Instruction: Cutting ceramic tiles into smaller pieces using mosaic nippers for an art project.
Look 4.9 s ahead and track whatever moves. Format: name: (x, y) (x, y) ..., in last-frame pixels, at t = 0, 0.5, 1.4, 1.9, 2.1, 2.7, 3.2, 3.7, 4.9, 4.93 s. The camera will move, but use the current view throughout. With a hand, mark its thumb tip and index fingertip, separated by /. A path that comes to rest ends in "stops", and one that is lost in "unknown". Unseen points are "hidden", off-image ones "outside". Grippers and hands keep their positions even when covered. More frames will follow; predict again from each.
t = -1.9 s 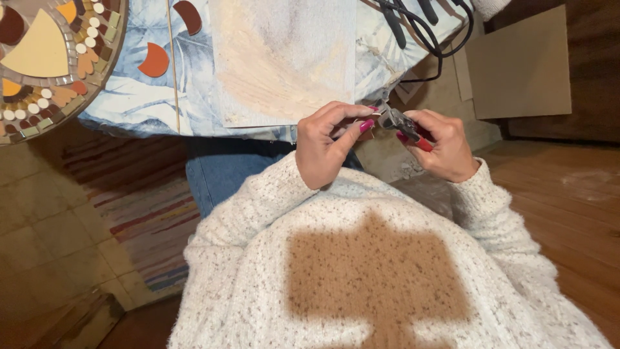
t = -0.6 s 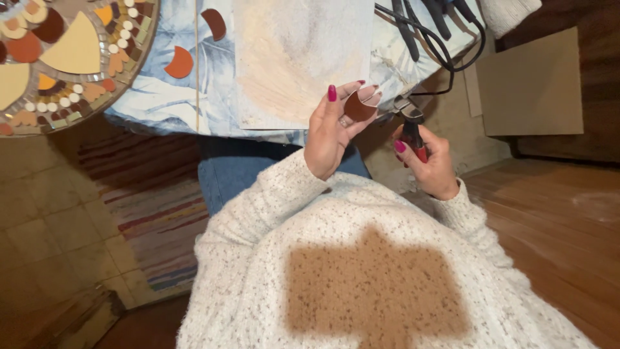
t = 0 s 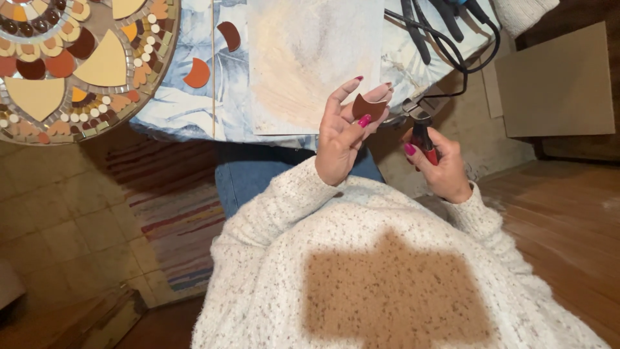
brown curved ceramic tile piece: (368, 109) (360, 106) (356, 103) (357, 103) (360, 104) (370, 104) (371, 105) (371, 106) (380, 112) (379, 113)
red-handled mosaic nippers: (421, 137) (468, 5) outside outside outside outside outside outside (495, 85) (492, 86)
left hand: (367, 116)/(355, 80) (362, 121)/(357, 90) (354, 110)/(347, 88) (354, 109)/(343, 90) (356, 105)/(346, 93) (364, 114)/(356, 96) (363, 115)/(349, 94) (363, 120)/(357, 98) (370, 128)/(359, 102) (369, 128)/(358, 102)
right hand: (407, 147)/(405, 142) (436, 15)/outside outside (433, 38)/(451, 10) (383, 121)/(381, 99) (376, 129)/(367, 106) (373, 128)/(363, 104) (445, 29)/outside (473, 114)/(469, 95) (470, 114)/(466, 96)

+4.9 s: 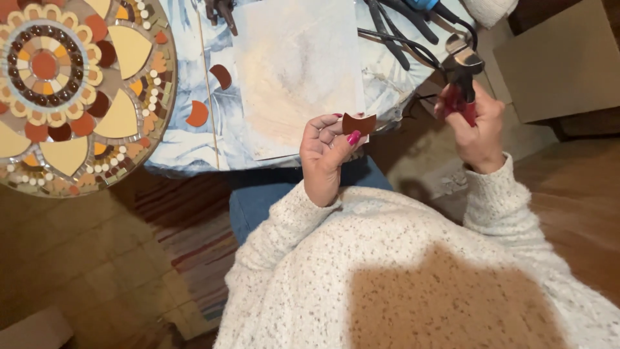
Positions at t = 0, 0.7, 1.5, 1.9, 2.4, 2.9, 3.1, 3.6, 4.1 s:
brown curved ceramic tile piece: (358, 125) (355, 127) (358, 133) (349, 140) (356, 142) stops
red-handled mosaic nippers: (463, 83) (386, 200) (410, 186) (412, 138) (406, 141) stops
left hand: (351, 140)/(338, 118) (350, 137)/(330, 121) (351, 138)/(342, 123) (353, 139)/(351, 124) (359, 142)/(358, 126) stops
right hand: (451, 113)/(443, 96) (400, 177)/(390, 167) (406, 173)/(400, 155) (425, 147)/(416, 128) (426, 150)/(413, 130) stops

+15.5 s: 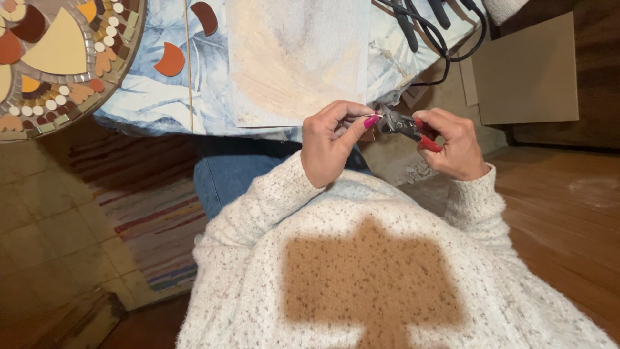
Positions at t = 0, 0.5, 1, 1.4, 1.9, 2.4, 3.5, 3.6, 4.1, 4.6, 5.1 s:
brown curved ceramic tile piece: (368, 123) (369, 124) (368, 124) (367, 124) (367, 125) (368, 124) (364, 122) (366, 123) (355, 105) (337, 92) (363, 119)
red-handled mosaic nippers: (412, 129) (412, 129) (411, 129) (409, 128) (410, 129) (413, 127) (420, 122) (414, 123) (425, 112) (419, 110) (411, 122)
left hand: (371, 117)/(373, 113) (374, 116)/(376, 113) (374, 116)/(374, 109) (372, 116)/(372, 108) (372, 117)/(373, 110) (373, 116)/(372, 108) (364, 111)/(363, 91) (364, 114)/(362, 100) (354, 104)/(344, 79) (338, 96)/(314, 76) (365, 110)/(363, 95)
right hand: (415, 137)/(411, 122) (417, 138)/(411, 125) (420, 140)/(409, 117) (421, 139)/(408, 115) (417, 139)/(409, 121) (420, 134)/(415, 125) (424, 131)/(417, 116) (421, 133)/(414, 116) (428, 125)/(420, 107) (426, 124)/(418, 105) (420, 135)/(409, 114)

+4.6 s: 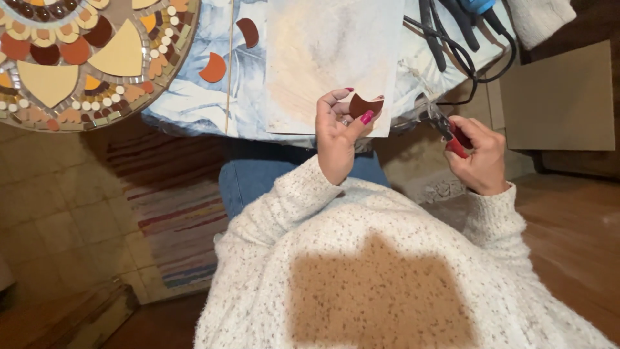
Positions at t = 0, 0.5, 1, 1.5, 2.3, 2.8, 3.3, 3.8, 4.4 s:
brown curved ceramic tile piece: (365, 107) (389, 133) (391, 139) stops
red-handled mosaic nippers: (445, 129) (435, 140) (433, 148) stops
left hand: (367, 111)/(345, 91) (392, 125)/(391, 111) (398, 131)/(398, 118) (396, 134)/(398, 121) stops
right hand: (451, 143)/(444, 124) (444, 153)/(435, 133) (441, 156)/(428, 136) stops

